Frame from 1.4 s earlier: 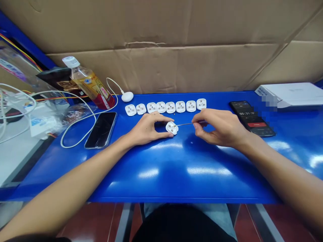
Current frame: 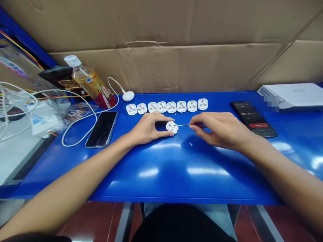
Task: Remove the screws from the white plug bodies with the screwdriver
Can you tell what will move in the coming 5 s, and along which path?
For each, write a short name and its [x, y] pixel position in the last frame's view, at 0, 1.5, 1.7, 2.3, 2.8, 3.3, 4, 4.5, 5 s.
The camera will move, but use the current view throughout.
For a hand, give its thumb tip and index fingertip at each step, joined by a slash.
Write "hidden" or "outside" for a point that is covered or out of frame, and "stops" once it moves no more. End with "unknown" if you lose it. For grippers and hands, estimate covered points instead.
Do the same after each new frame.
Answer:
screwdriver with red and blue handle: [193, 125] [194, 122] [194, 121] stops
right hand: [193, 127]/[191, 127] [196, 126]/[195, 125] [197, 125]/[196, 123] [197, 124]/[197, 123] [195, 124]/[195, 122] [195, 120]/[193, 114] [194, 121]/[192, 114] [194, 121]/[193, 114] [194, 121]/[191, 111]

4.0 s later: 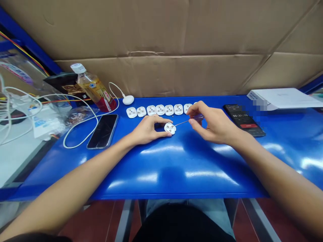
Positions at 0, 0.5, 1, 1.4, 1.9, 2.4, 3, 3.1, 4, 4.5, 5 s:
screwdriver with red and blue handle: [190, 120] [190, 120] [190, 120] [190, 121] [189, 121] [188, 120] [187, 115] [187, 115] [187, 116] [187, 119] [188, 119]
left hand: [174, 135]/[175, 123] [174, 135]/[174, 123] [174, 135]/[175, 123] [174, 135]/[175, 123] [173, 135]/[174, 123] [173, 135]/[175, 125] [172, 133]/[173, 118] [172, 133]/[173, 117] [169, 119]/[169, 116] [169, 122]/[169, 122] [170, 124]/[170, 120]
right hand: [190, 122]/[188, 116] [190, 122]/[188, 116] [189, 122]/[187, 113] [189, 118]/[190, 115] [187, 120]/[188, 117] [185, 113]/[192, 121] [189, 113]/[188, 114] [189, 113]/[188, 114] [190, 115]/[189, 116] [189, 121]/[187, 122] [190, 123]/[186, 122]

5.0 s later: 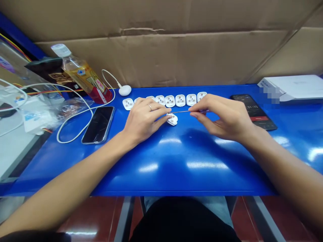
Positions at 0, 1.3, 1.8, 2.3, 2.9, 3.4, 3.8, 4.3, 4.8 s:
screwdriver with red and blue handle: [191, 112] [194, 111] [194, 111] [194, 111] [193, 117] [192, 118] [193, 118] [193, 117] [193, 114]
left hand: [171, 117]/[171, 113] [175, 116]/[175, 115] [175, 117]/[176, 116] [175, 118]/[174, 112] [175, 127]/[173, 114] stops
right hand: [194, 115]/[188, 115] [198, 115]/[195, 114] [196, 115]/[194, 114] [196, 114]/[195, 113] [197, 120]/[194, 120] [197, 121]/[193, 121] [194, 121]/[194, 119] [194, 118]/[188, 108] [192, 116]/[190, 110]

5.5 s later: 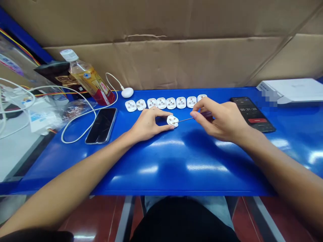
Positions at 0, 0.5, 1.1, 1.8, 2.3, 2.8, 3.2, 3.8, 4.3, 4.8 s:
screwdriver with red and blue handle: [194, 118] [195, 118] [195, 116] [195, 116] [195, 116] [195, 116] [193, 119] [191, 117] [218, 111] [211, 109]
white plug body: [173, 121] [173, 121] [173, 121] [173, 121] [173, 121] [173, 121] [174, 121] [178, 120] [218, 105] [212, 99]
left hand: [175, 127]/[175, 116] [176, 128]/[175, 116] [176, 127]/[175, 116] [176, 128]/[175, 116] [176, 128]/[175, 116] [176, 128]/[175, 116] [177, 128]/[177, 119] [175, 123]/[175, 105] [172, 123]/[171, 121] [113, 65]/[113, 73]
right hand: [195, 115]/[195, 112] [194, 117]/[193, 111] [195, 117]/[194, 109] [193, 117]/[191, 111] [191, 116]/[194, 112] [191, 116]/[193, 113] [189, 118]/[193, 123] [185, 123]/[176, 108] [215, 111]/[217, 102] [203, 112]/[204, 99]

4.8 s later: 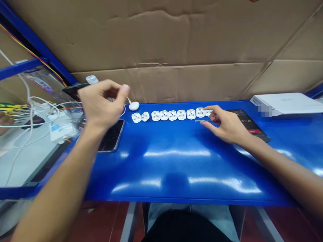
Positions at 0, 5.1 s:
screwdriver with red and blue handle: [208, 121] [192, 141]
right hand: [201, 124]/[202, 112] [190, 141]/[185, 134]

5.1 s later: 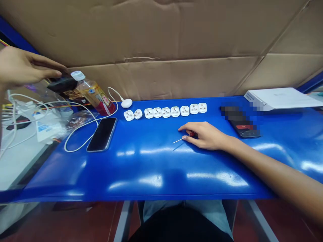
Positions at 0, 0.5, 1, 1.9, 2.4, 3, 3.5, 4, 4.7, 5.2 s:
screwdriver with red and blue handle: [185, 138] [185, 138] [181, 135] [186, 130] stops
white earbud case with cable: [127, 104] [127, 104] [127, 104] [128, 100] [130, 98] [129, 99] [132, 101] [133, 101] [134, 99] [135, 99]
right hand: [183, 138]/[179, 132] [183, 138]/[179, 132] [185, 136]/[182, 130] [185, 135]/[186, 126] stops

